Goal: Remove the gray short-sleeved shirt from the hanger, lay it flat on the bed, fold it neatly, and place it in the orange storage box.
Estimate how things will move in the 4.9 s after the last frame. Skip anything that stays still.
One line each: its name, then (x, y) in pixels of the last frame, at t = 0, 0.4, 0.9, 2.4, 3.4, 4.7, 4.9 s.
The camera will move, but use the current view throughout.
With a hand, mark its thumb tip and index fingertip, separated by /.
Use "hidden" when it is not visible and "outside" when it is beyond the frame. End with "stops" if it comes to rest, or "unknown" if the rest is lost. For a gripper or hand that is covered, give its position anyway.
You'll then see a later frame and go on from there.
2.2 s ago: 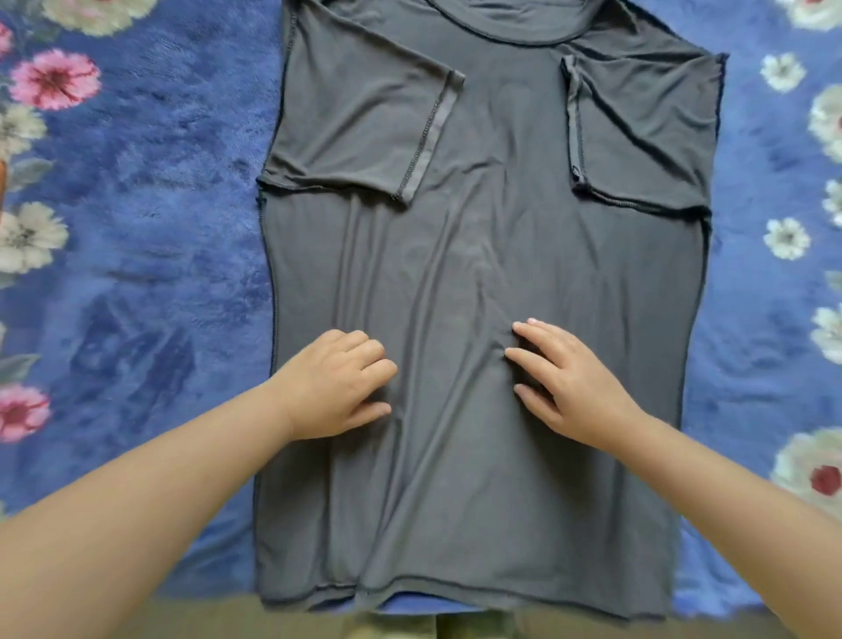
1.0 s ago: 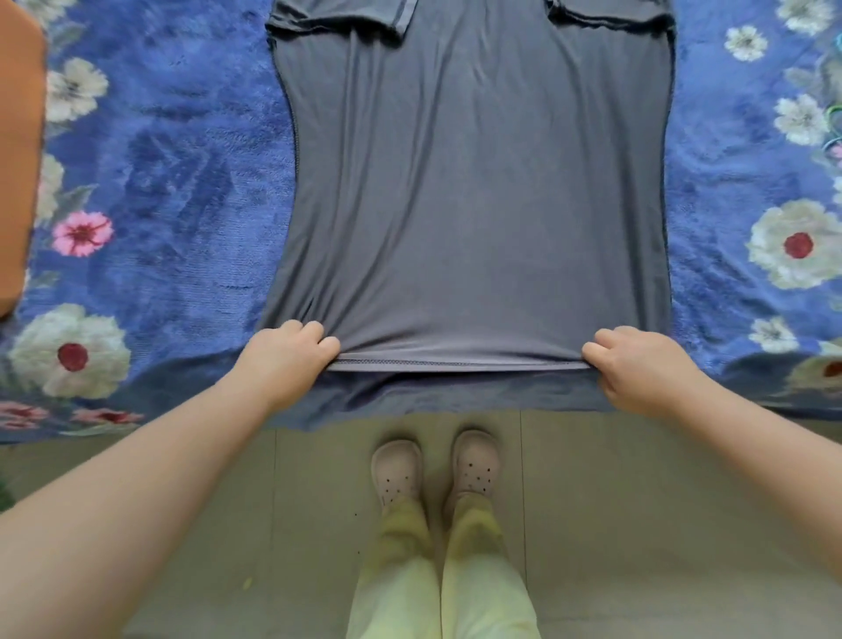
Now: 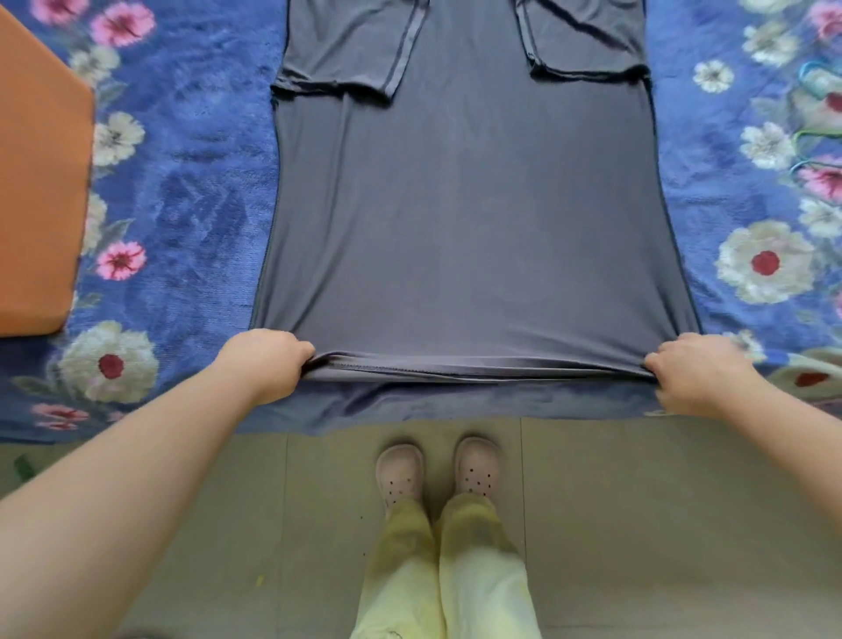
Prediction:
gray short-sleeved shirt: (467, 165) (466, 196) (458, 166) (462, 115) (467, 89) (464, 86) (464, 75)
left hand: (290, 350)/(298, 351) (266, 366)/(279, 376) (194, 145)/(210, 150) outside (381, 97)/(354, 86) (487, 127)/(494, 127) (544, 84)/(560, 80)
right hand: (651, 376)/(646, 366) (683, 406)/(688, 416) (743, 166)/(733, 163) outside (645, 80)/(661, 100) (642, 157)/(658, 172) (633, 164)/(661, 174)

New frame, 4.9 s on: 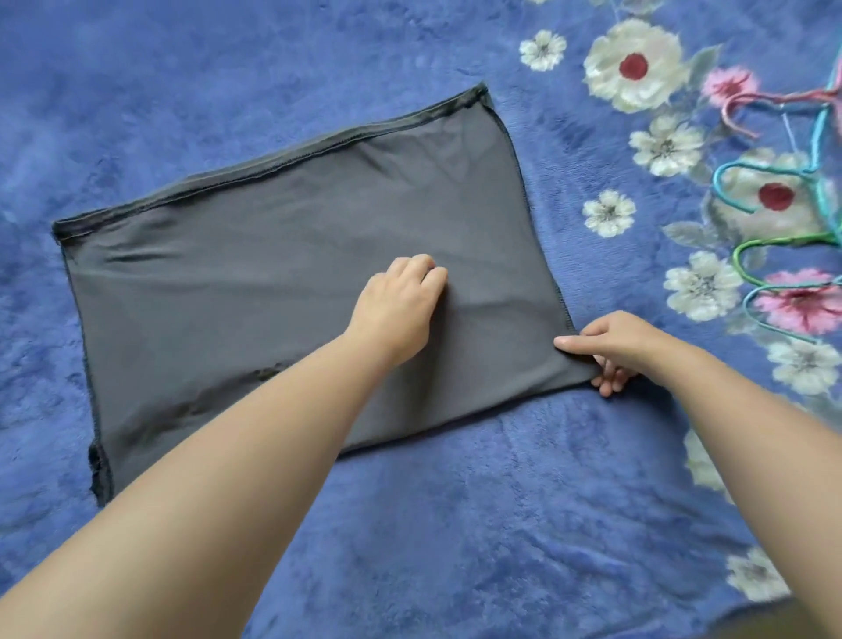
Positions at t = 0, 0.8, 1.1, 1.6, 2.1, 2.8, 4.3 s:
gray short-sleeved shirt: (322, 290) (413, 317) (401, 319) (311, 299) (311, 306) (301, 313) (274, 344)
left hand: (412, 295)/(434, 270) (485, 159)/(496, 165) (462, 155)/(474, 156) (300, 173)/(322, 166) (137, 249)/(157, 242) (89, 284)/(109, 275) (202, 273)/(207, 252)
right hand: (552, 343)/(589, 357) (561, 292)/(594, 339) (550, 341)/(586, 342) (385, 409)/(400, 406) (188, 478)/(210, 480) (132, 498)/(133, 499) (291, 375)/(319, 356)

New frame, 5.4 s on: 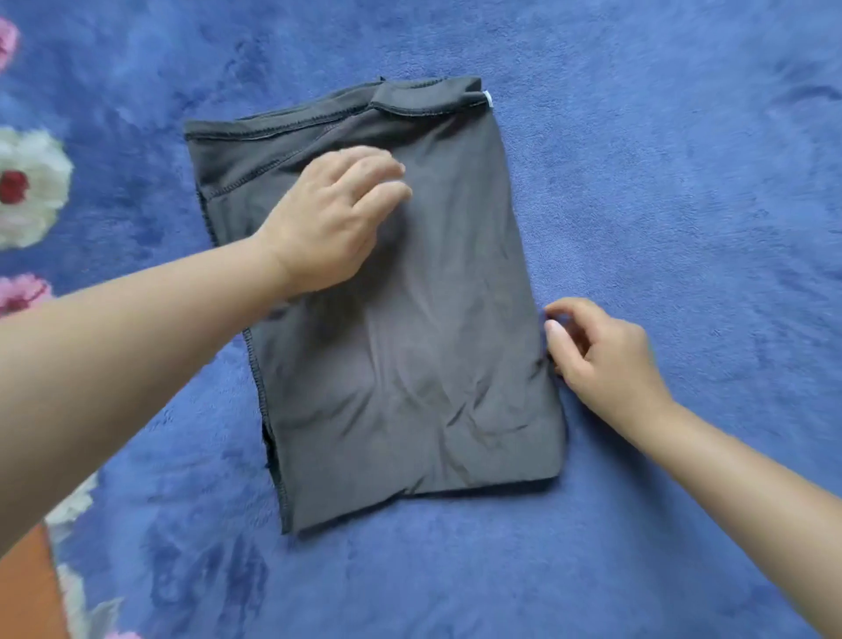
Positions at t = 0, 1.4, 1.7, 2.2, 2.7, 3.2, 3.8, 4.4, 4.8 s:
gray short-sleeved shirt: (395, 303) (392, 182) (392, 174) (385, 182) (386, 189) (389, 189) (377, 204) (284, 342) outside
left hand: (370, 197)/(401, 182) (254, 189)/(262, 196) (214, 169)/(211, 174) (202, 186)/(184, 198) (276, 137)/(240, 92) (239, 140)/(170, 119) (253, 210)/(252, 199) (29, 408)/(32, 377) outside
right hand: (548, 316)/(542, 316) (447, 150)/(451, 171) (489, 80)/(473, 125) (493, 84)/(513, 108) (422, 51)/(435, 70) (452, 61)/(487, 86) (441, 174)/(430, 196) (359, 288)/(326, 300) unknown

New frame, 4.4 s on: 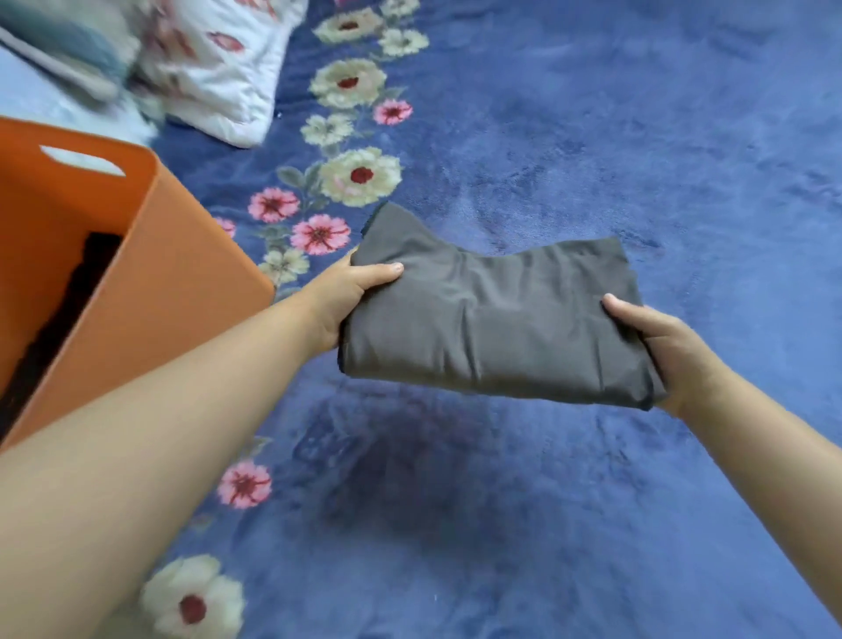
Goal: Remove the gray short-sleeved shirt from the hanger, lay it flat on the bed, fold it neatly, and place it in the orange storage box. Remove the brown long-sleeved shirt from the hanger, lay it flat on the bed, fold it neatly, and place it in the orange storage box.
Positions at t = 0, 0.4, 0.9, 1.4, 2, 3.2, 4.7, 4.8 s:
gray short-sleeved shirt: (497, 316) (240, 249) outside (70, 297) (128, 294) (64, 310) hidden hidden
left hand: (404, 269)/(409, 256) (102, 182)/(120, 159) outside (16, 263)/(38, 247) (101, 284)/(91, 238) outside/(10, 257) unknown
right hand: (597, 296)/(574, 294) (369, 185)/(344, 166) outside (78, 245)/(175, 288) (134, 293)/(177, 256) (106, 270)/(130, 256) unknown

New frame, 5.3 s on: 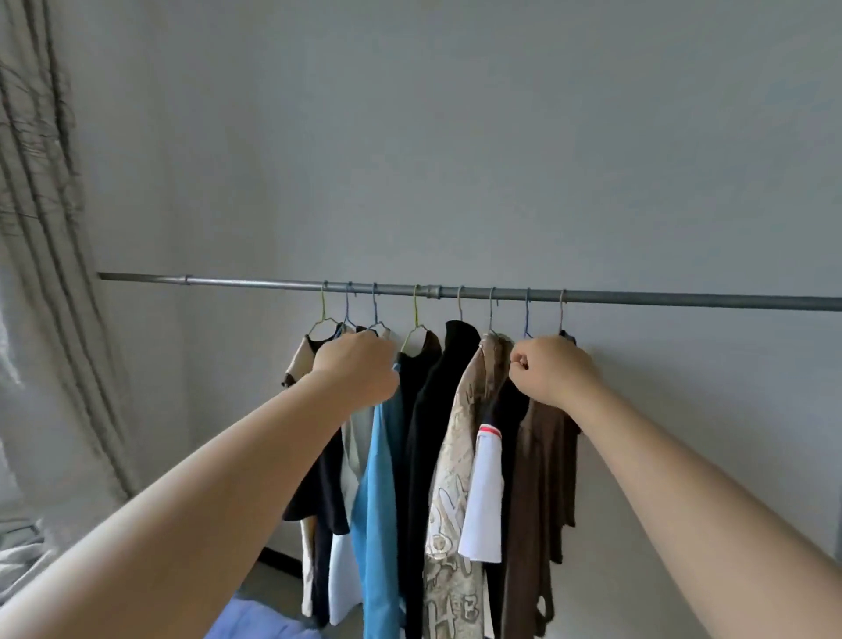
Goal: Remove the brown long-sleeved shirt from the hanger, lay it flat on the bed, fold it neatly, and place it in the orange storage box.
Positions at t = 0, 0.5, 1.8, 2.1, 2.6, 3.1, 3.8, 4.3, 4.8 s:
brown long-sleeved shirt: (539, 487) (539, 487) (511, 435) (459, 453) (332, 520) (179, 601) (119, 552) (160, 532) (172, 540)
peach-pink clothes hanger: (562, 329) (562, 329) (541, 312) (517, 317) (446, 334) (246, 363) (244, 327) (271, 331) (284, 343)
left hand: (387, 360)/(384, 355) (536, 347)/(527, 346) (518, 346)/(527, 350) (478, 360)/(478, 369) (363, 403)/(373, 411) (102, 461)/(86, 481) (114, 383)/(83, 403) (123, 410)/(95, 431) (129, 394)/(98, 407)
right hand: (519, 357)/(519, 369) (596, 328)/(590, 335) (537, 305)/(538, 318) (501, 313)/(502, 328) (402, 337)/(408, 350) (192, 353)/(229, 381) (126, 389)/(171, 383) (191, 373)/(227, 364) (202, 378)/(232, 379)

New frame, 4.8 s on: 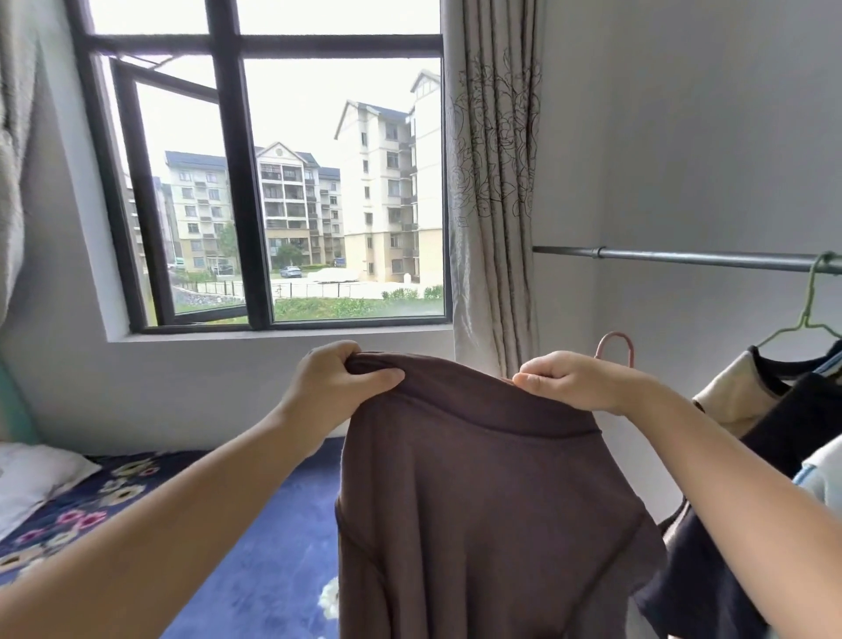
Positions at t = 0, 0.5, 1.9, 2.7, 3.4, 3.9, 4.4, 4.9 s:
brown long-sleeved shirt: (487, 527) (415, 564) outside outside outside outside outside outside
peach-pink clothes hanger: (596, 366) (488, 383) outside outside stops
left hand: (408, 373)/(369, 379) (391, 378)/(393, 383) (342, 622)/(351, 608) (63, 506)/(111, 479) outside outside outside outside
right hand: (509, 376)/(544, 391) (500, 359)/(497, 376) outside (247, 608)/(238, 604) (78, 475)/(92, 425) (128, 453)/(146, 457) (70, 594)/(148, 531) outside

